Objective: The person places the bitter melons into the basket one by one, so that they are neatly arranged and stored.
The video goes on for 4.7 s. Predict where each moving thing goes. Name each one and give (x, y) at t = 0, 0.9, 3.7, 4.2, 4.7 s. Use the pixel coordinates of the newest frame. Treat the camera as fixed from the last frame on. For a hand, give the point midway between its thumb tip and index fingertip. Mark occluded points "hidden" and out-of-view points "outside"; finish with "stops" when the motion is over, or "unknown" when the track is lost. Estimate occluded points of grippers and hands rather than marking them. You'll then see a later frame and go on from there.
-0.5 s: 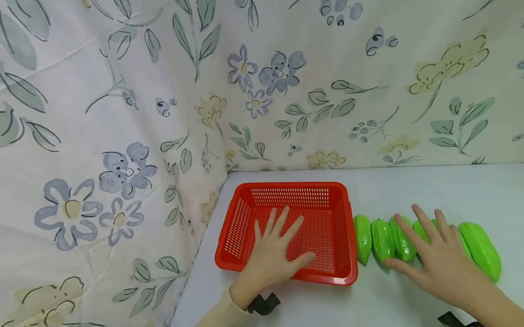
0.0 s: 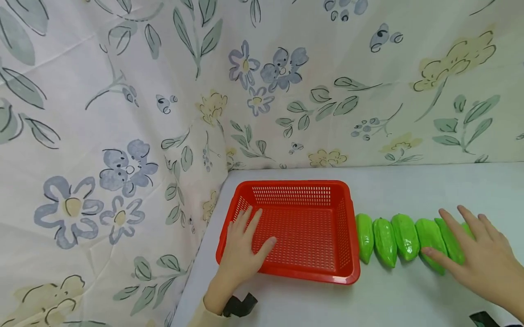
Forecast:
green bitter melon: (470, 233) (470, 233) hidden hidden (477, 217)
left hand: (268, 224) (219, 227) (223, 235) stops
right hand: (432, 229) (479, 221) unknown

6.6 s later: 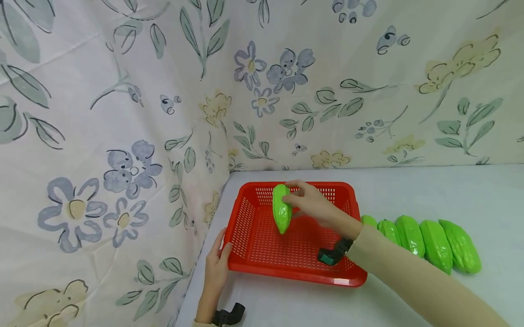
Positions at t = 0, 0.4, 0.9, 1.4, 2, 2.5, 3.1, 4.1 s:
green bitter melon: (282, 208) (255, 210) (248, 208) (252, 219) (255, 225) (256, 228) stops
right hand: (283, 192) (255, 193) (248, 193) (252, 205) (254, 212) (255, 218) (256, 218) (260, 210)

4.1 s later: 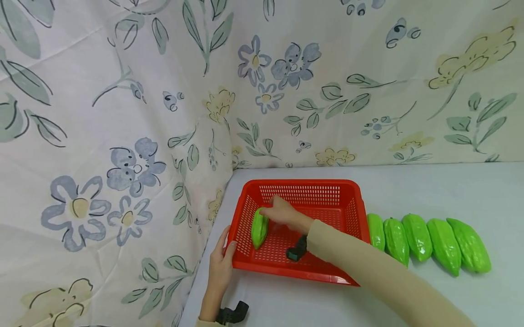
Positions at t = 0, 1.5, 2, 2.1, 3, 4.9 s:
right hand: (264, 208) (295, 196) (330, 195) (337, 195) (400, 195) unknown

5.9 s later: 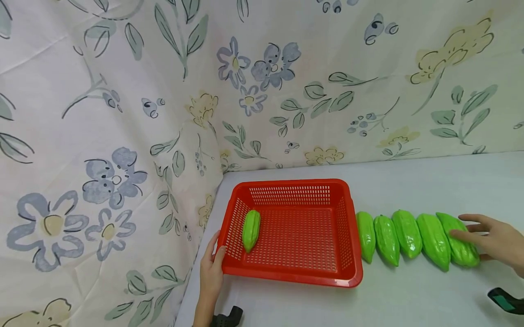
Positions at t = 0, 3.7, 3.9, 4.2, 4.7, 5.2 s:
green bitter melon with curved tip: (459, 240) (469, 217) (464, 218) (447, 218) (405, 218) (362, 217)
right hand: (461, 225) (474, 196) (470, 197) (454, 200) (410, 199) (364, 199)

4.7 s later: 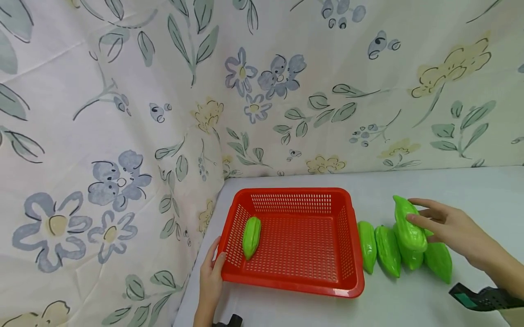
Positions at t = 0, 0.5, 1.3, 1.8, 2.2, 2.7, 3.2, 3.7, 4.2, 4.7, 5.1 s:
green bitter melon with curved tip: (410, 226) (368, 223) (330, 221) (308, 219) (292, 216) (269, 217) (261, 219) (264, 229) (264, 234) stops
right hand: (411, 209) (366, 208) (329, 207) (307, 204) (291, 203) (268, 204) (260, 207) (263, 217) (263, 224) stops

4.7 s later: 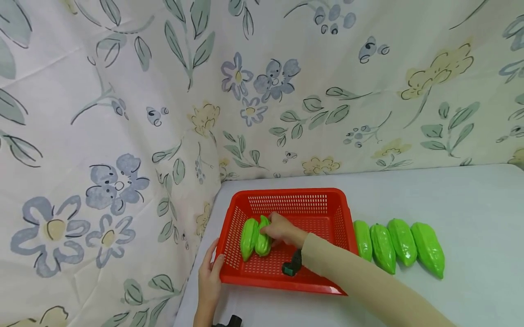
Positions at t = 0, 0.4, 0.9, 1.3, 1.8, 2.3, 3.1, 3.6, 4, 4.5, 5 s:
right hand: (263, 228) (262, 228) (260, 216) (257, 207) (250, 203) (259, 204) (296, 197) (320, 194) (345, 187) (384, 180) (430, 177)

